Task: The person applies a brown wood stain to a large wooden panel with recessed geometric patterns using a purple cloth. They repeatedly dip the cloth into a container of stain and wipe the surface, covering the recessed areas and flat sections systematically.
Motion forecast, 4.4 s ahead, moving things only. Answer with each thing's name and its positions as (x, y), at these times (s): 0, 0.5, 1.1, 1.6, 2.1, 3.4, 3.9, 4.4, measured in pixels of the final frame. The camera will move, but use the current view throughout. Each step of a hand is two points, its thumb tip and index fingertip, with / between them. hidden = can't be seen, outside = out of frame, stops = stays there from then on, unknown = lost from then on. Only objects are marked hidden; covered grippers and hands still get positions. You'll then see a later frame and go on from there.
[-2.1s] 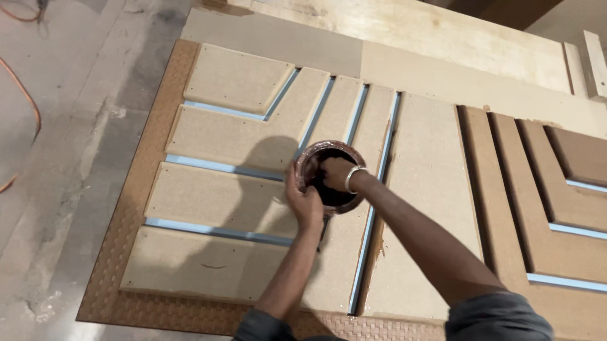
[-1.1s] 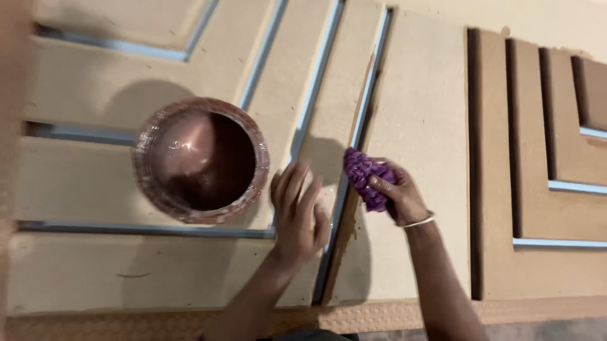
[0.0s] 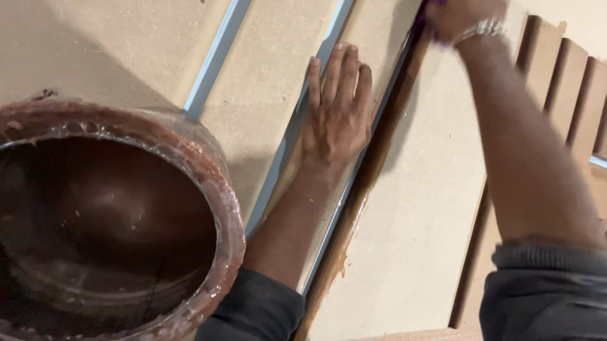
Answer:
purple cloth: (429, 19) (382, 103) (398, 49) (399, 48) (397, 55) outside outside outside
left hand: (360, 106)/(362, 68) (364, 86)/(357, 48) (360, 81)/(354, 38) (365, 82)/(361, 43) (362, 81)/(362, 43) (355, 78)/(357, 34) (365, 69)/(367, 21) (372, 75)/(373, 30)
right hand: (426, 15)/(435, 17) (377, 106)/(383, 98) (395, 50)/(400, 40) (398, 48)/(411, 33) (382, 73)/(396, 48) outside outside outside

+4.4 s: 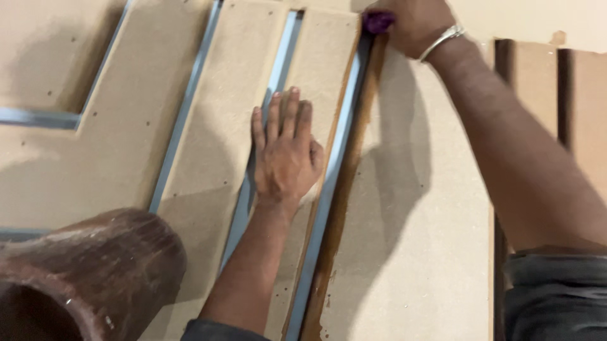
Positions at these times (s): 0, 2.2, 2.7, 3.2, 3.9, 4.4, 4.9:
purple cloth: (378, 22) (340, 304) (371, 290) outside outside outside outside
left hand: (309, 140)/(303, 102) (298, 163)/(291, 127) unknown
right hand: (392, 20)/(381, 10) (316, 330)/(312, 313) (332, 316)/(326, 306) outside outside outside outside

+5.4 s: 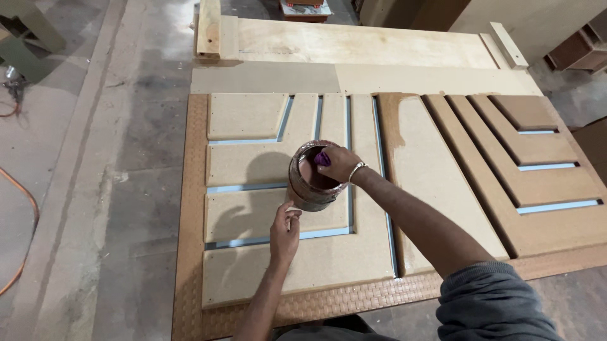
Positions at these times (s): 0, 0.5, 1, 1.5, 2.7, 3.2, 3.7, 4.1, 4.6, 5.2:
purple cloth: (322, 159) (318, 164) (320, 170) (321, 175) (479, 227) (567, 263) (592, 264) (572, 259) outside (597, 280)
left hand: (295, 217)/(292, 203) (291, 215)/(287, 202) (289, 218)/(285, 205) (295, 220)/(294, 208) (472, 235)/(466, 221) (577, 254)/(565, 249) (603, 258)/(597, 261) (585, 252)/(584, 249) (579, 261)/(586, 232) (575, 234)/(583, 224)
right hand: (319, 169)/(323, 157) (317, 167)/(311, 165) (316, 163)/(326, 166) (321, 179)/(316, 179) (499, 248)/(495, 228) (584, 263)/(580, 260) (590, 271)/(589, 268) (597, 263)/(597, 254) outside outside

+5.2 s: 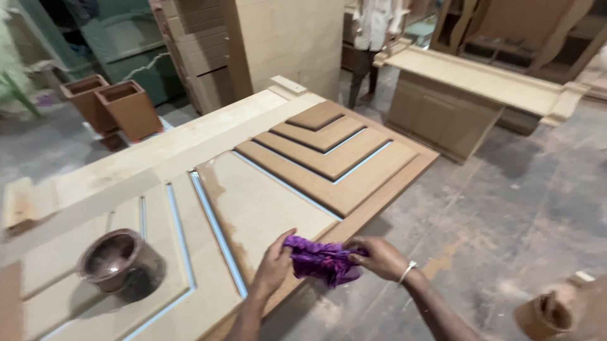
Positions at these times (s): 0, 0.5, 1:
purple cloth: (324, 261) (316, 245) (304, 270)
left hand: (291, 243)/(297, 231) (241, 243)/(248, 229) (192, 274)/(216, 270)
right hand: (350, 256)/(348, 244) (400, 212)/(387, 211) (385, 199)/(376, 198)

